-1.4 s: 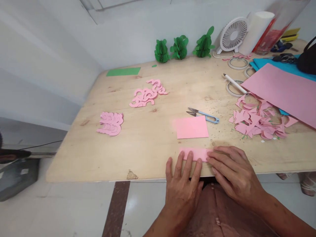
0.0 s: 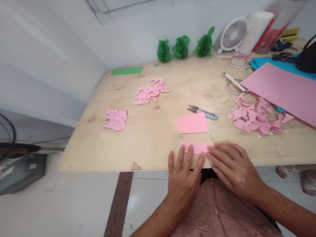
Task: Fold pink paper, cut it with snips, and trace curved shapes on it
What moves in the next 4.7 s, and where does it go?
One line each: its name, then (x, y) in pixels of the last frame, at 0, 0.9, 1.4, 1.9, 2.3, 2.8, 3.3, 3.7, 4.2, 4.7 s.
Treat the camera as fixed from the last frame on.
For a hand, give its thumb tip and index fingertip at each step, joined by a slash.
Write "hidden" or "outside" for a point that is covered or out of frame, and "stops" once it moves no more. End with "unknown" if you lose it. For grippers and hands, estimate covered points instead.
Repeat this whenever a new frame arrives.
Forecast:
curved pink paper cutout template: hidden hidden hidden hidden (164, 123) (186, 147) (185, 147) stops
folded pink paper strip: (197, 148) (194, 149) (181, 148) (181, 148) (183, 147) (187, 147) (182, 145) stops
left hand: (201, 172)/(204, 155) (157, 153)/(157, 138) (148, 105)/(144, 101) unknown
right hand: (215, 165)/(207, 157) (215, 167)/(206, 159) (196, 168)/(191, 160) (195, 166)/(188, 157) (205, 159)/(200, 145) (201, 157)/(193, 149) (197, 154)/(190, 147) (196, 153)/(190, 148) (195, 151)/(189, 146) (202, 151)/(194, 146)

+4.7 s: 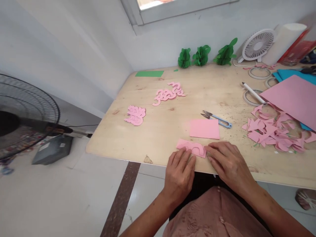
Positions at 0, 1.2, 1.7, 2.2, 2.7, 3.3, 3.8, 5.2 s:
right hand: (211, 156)/(204, 151) (212, 160)/(206, 154) (211, 162)/(202, 155) (210, 164)/(203, 159) (210, 164)/(201, 159) (210, 164)/(201, 158) (211, 164)/(201, 159) (214, 166)/(203, 159)

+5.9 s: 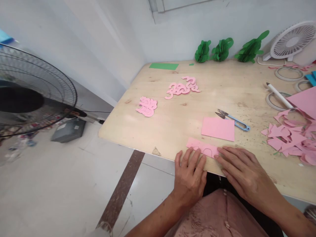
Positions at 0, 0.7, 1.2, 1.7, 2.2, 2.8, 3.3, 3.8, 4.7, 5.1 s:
left hand: (203, 171)/(207, 159) (203, 171)/(206, 157) (201, 172)/(206, 159) (201, 172)/(205, 158) (201, 172)/(205, 158) (201, 172)/(205, 159) (207, 173)/(208, 157) (212, 175)/(212, 158) (210, 174)/(212, 159) (209, 173)/(212, 159)
right hand: (226, 169)/(215, 159) (225, 169)/(215, 159) (227, 168)/(214, 158) (226, 169)/(214, 159) (226, 168)/(214, 160) (226, 169)/(214, 162) (225, 169)/(215, 161) (226, 170)/(215, 162) (225, 169)/(215, 161) (219, 169)/(210, 156)

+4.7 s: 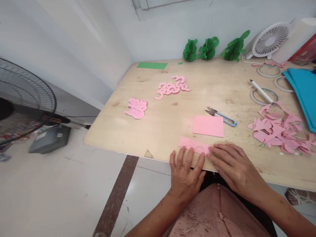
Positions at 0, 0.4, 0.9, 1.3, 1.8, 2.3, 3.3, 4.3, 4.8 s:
curved pink paper cutout template: (196, 147) (194, 147) (189, 145) (191, 146) (193, 147) (195, 148) (194, 148) (195, 148) (196, 148)
folded pink paper strip: (195, 145) (193, 145) (187, 142) (184, 140) (189, 143) (194, 146) (193, 146) (195, 146) (196, 146)
white pen: (262, 92) (262, 92) (262, 92) (262, 92) (262, 92) (262, 92) (262, 92) (234, 111) (213, 126)
left hand: (203, 171)/(204, 156) (202, 170)/(204, 156) (201, 168)/(202, 158) (201, 167)/(201, 155) (197, 164)/(198, 152) (197, 168)/(203, 156) (197, 170)/(203, 156) (195, 168)/(203, 156) (197, 168)/(204, 155)
right hand: (217, 165)/(207, 158) (210, 166)/(201, 153) (199, 162)/(190, 148) (187, 161)/(178, 148) (178, 164)/(173, 154) (219, 137)/(213, 132) (219, 133)/(221, 138) unknown

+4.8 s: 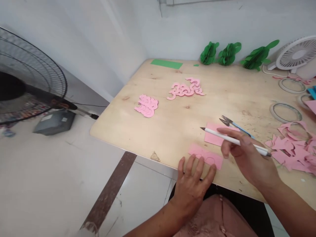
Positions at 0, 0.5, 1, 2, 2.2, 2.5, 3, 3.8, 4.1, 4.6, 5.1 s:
curved pink paper cutout template: (206, 158) (203, 157) (201, 156) (198, 155) (198, 155) (198, 155) (198, 155) (197, 155) (198, 155) (199, 155) (200, 155)
folded pink paper strip: (205, 156) (204, 155) (201, 154) (197, 153) (197, 153) (197, 153) (199, 153) (197, 153) (198, 153) (199, 153) (201, 153)
white pen: (236, 142) (217, 148) (212, 142) (209, 141) (209, 141) (209, 140) (209, 139) (209, 140) (210, 140) (212, 140) (214, 140)
right hand: (239, 137)/(220, 134) (202, 145)/(198, 147) (194, 146)/(197, 150) (192, 146)/(195, 149) (192, 146)/(195, 149) (192, 146)/(195, 149) (193, 144)/(196, 148) (192, 146)/(195, 149) (193, 145)/(195, 149) (196, 145)/(198, 149) (198, 144)/(200, 148)

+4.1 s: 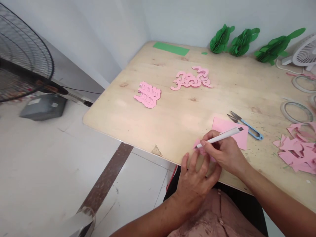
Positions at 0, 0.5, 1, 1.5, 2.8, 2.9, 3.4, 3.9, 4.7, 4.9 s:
folded pink paper strip: (202, 149) (204, 150) (205, 150) (207, 150) (208, 151) stops
white pen: (219, 138) (222, 137) (224, 138) (228, 140) (229, 141) (229, 141) (232, 141) (236, 142) (243, 149) (243, 149)
right hand: (200, 141)/(202, 145) (203, 141)/(205, 145) (205, 141)/(207, 145) (208, 142)/(210, 145) (210, 143)/(212, 146) (210, 143)/(212, 146) (212, 142)/(213, 144) (215, 142)/(217, 145) (221, 147)/(221, 151) (222, 149)/(222, 152)

